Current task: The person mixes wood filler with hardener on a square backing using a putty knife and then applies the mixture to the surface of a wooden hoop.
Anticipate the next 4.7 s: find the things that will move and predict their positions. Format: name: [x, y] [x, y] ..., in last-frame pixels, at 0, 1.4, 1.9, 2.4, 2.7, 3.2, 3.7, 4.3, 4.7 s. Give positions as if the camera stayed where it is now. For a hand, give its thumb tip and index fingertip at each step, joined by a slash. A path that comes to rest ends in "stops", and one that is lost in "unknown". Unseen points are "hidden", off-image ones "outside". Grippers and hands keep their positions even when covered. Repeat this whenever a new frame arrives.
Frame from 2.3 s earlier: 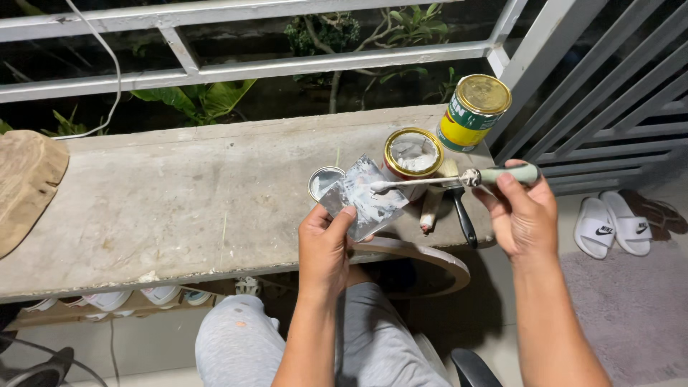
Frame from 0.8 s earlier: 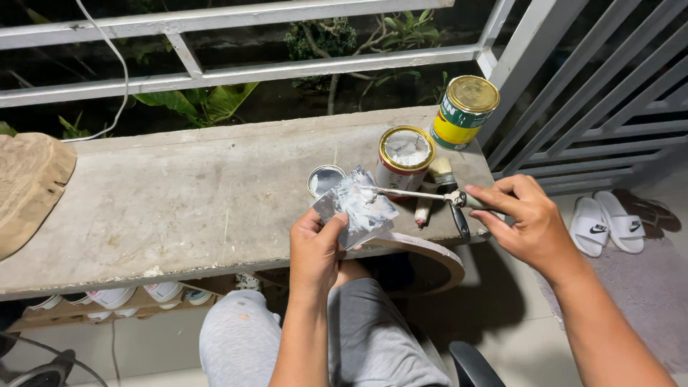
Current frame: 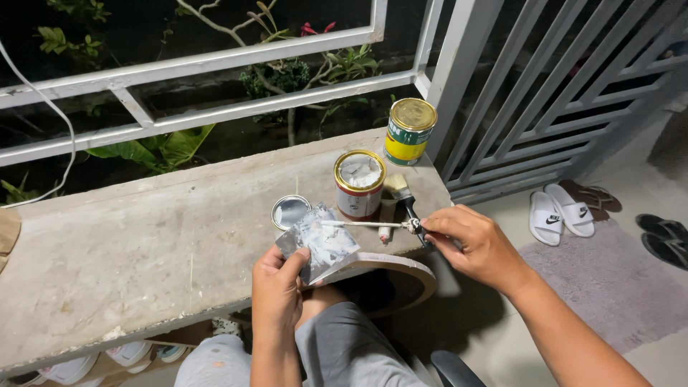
metal scraper plate with white filler: [318, 244] [271, 239] [243, 248] [243, 250] [243, 251] [272, 247] [274, 248] [281, 248] [301, 254]
screwdriver with green and black handle: [406, 225] [415, 178] [418, 184] stops
round gold can lid: [290, 212] [290, 212] [290, 212] [283, 208] [300, 202] [375, 162] [361, 166] [355, 172] [355, 172]
left hand: [306, 250]/[307, 245] [259, 249]/[259, 243] [234, 259]/[230, 257] [235, 259]/[233, 255] [231, 264]/[232, 253] [261, 259]/[261, 255] [263, 258]/[264, 254] [270, 260]/[271, 256] [292, 260]/[289, 259]
right hand: [427, 237]/[424, 227] [416, 188]/[419, 175] [302, 232]/[300, 229] [292, 225]/[294, 218] [317, 176]/[313, 178] [394, 140]/[390, 144] [377, 144]/[375, 149] [349, 163]/[344, 140] [394, 223]/[393, 215]

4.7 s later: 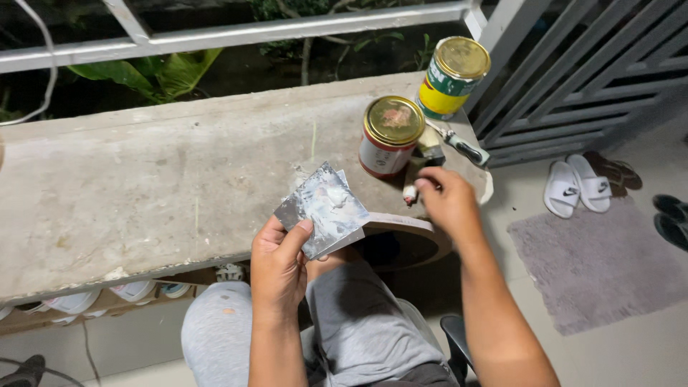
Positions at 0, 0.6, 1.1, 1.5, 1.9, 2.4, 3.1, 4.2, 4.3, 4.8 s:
metal scraper plate with white filler: [321, 210] [324, 238] [278, 307] [279, 311] [283, 312] [301, 309] [300, 306] [301, 300] stops
white hardener tube with red tip: [412, 183] [444, 181] [342, 255] [318, 280] [331, 258] [356, 249] [350, 235] [357, 239] [359, 237] [361, 244]
left hand: [312, 216]/[308, 214] [312, 249]/[308, 242] [268, 320]/[272, 315] [269, 324]/[274, 321] [273, 324]/[276, 321] [288, 319]/[294, 318] [288, 316]/[294, 308] [287, 306]/[288, 307] stops
right hand: [420, 183]/[419, 173] [444, 186]/[464, 150] [353, 252]/[339, 236] [326, 277]/[309, 255] [337, 252]/[324, 236] [362, 241]/[352, 227] [357, 224]/[348, 216] [350, 234]/[346, 229] [350, 233]/[347, 227] [347, 253]/[348, 235]

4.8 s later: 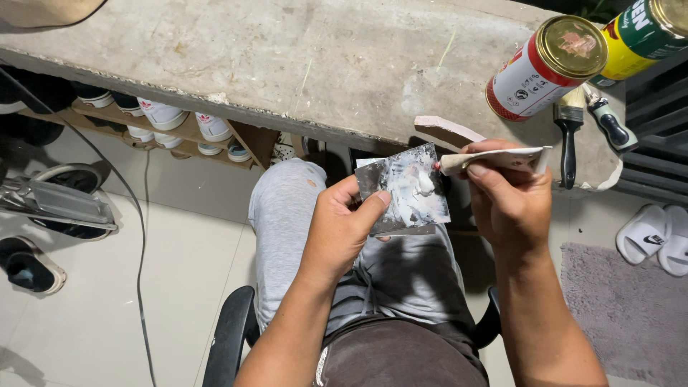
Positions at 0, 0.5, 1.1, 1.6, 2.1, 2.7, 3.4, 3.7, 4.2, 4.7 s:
metal scraper plate with white filler: [403, 189] [400, 188] [402, 187] [404, 188] [392, 181] [396, 183] [399, 183] [398, 184] [396, 184] [390, 181]
white hardener tube with red tip: [493, 160] [492, 162] [482, 155] [480, 155] [482, 159] [481, 161] [483, 154] [483, 154] [477, 151] [469, 142]
right hand: [468, 165]/[476, 149] [457, 156]/[471, 145] [455, 148]/[469, 139] [457, 147]/[466, 138] [441, 158]/[452, 139] [444, 160]/[450, 147] [442, 152]/[451, 142] [443, 150]/[452, 139] [438, 146]/[447, 135] [443, 143]/[440, 137]

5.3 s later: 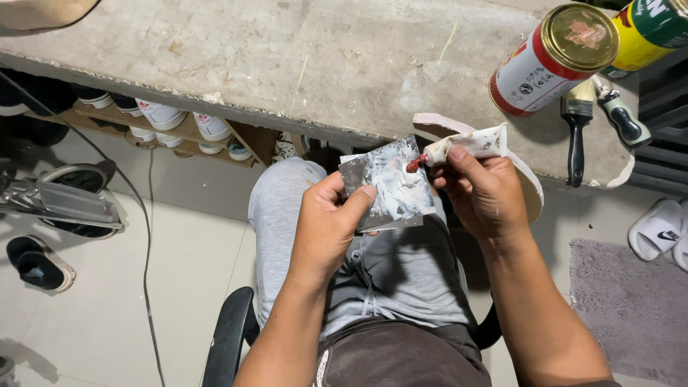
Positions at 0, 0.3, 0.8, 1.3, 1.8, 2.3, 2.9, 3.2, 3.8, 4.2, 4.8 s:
metal scraper plate with white filler: [387, 183] [386, 181] [383, 169] [380, 142] [378, 124] [377, 125] [377, 132] [384, 155] [330, 140] [336, 145] [360, 122]
smeared metal scraper plate: hidden hidden hidden hidden hidden hidden hidden [397, 122] [433, 149] [447, 159] [413, 136]
white hardener tube with red tip: [467, 145] [472, 150] [487, 142] [484, 127] [496, 81] [425, 92] [434, 91] stops
left hand: [375, 187]/[375, 190] [368, 181]/[368, 182] [369, 175]/[368, 175] [362, 147]/[366, 151] [361, 130]/[363, 133] [362, 130]/[361, 128] [360, 135]/[361, 130] [364, 150]/[370, 146] [318, 141]/[322, 133] [323, 138]/[329, 143] [352, 138]/[359, 161]
right hand: [448, 148]/[444, 151] [453, 152]/[455, 138] [501, 141]/[487, 135] [493, 148]/[494, 135] [491, 97]/[501, 76] [437, 90]/[435, 86] [438, 142]/[423, 124] [424, 154]/[408, 143] [453, 165]/[465, 137] [460, 156]/[462, 144] [429, 167]/[411, 151]

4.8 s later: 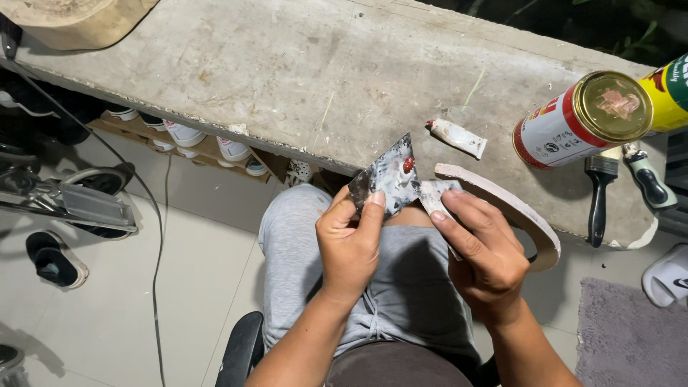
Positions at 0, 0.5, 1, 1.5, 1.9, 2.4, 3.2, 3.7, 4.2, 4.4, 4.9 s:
metal scraper plate with white filler: [386, 178] [389, 177] [393, 178] [394, 179] [394, 180] [396, 181] [398, 181] [406, 180] [436, 181] [447, 187] [453, 181]
smeared metal scraper plate: [439, 201] [443, 192] [443, 192] [441, 190] [441, 190] [443, 189] [445, 187] [464, 187] [511, 188] [539, 183] [679, 133]
left hand: [377, 194]/[382, 217] [382, 194]/[389, 206] [384, 196]/[391, 207] [386, 197]/[392, 209] [389, 197]/[393, 208] [388, 199]/[393, 208] [392, 195]/[397, 203] [391, 192]/[399, 192] [424, 189]/[429, 184] [428, 194]/[432, 191] [436, 189]/[439, 193]
right hand: [453, 234]/[435, 216] [452, 216]/[431, 210] [451, 215]/[431, 209] [453, 213]/[430, 207] [452, 209]/[433, 203] [453, 209]/[435, 201] [458, 204]/[437, 198] [483, 210]/[449, 199] [519, 216]/[487, 200] [525, 211]/[504, 197] outside/[673, 149]

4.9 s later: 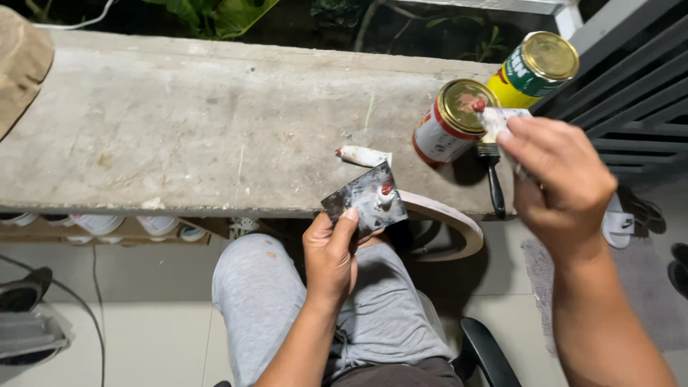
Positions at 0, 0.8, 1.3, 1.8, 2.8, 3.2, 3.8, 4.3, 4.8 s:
metal scraper plate with white filler: [364, 200] [363, 202] [368, 207] [369, 207] [361, 206] [366, 204] [374, 212] [369, 207] [363, 206]
smeared metal scraper plate: [503, 124] [513, 116] [518, 115] [511, 123] [560, 81] [504, 168] [535, 119] [453, 205] [428, 211]
right hand: [528, 153]/[502, 137] [514, 107]/[512, 104] [518, 108]/[508, 103] [512, 105]/[511, 97] [562, 60]/[604, 42] [502, 201]/[490, 214] [548, 103]/[565, 83] [478, 218]/[473, 209] [451, 235]/[426, 225]

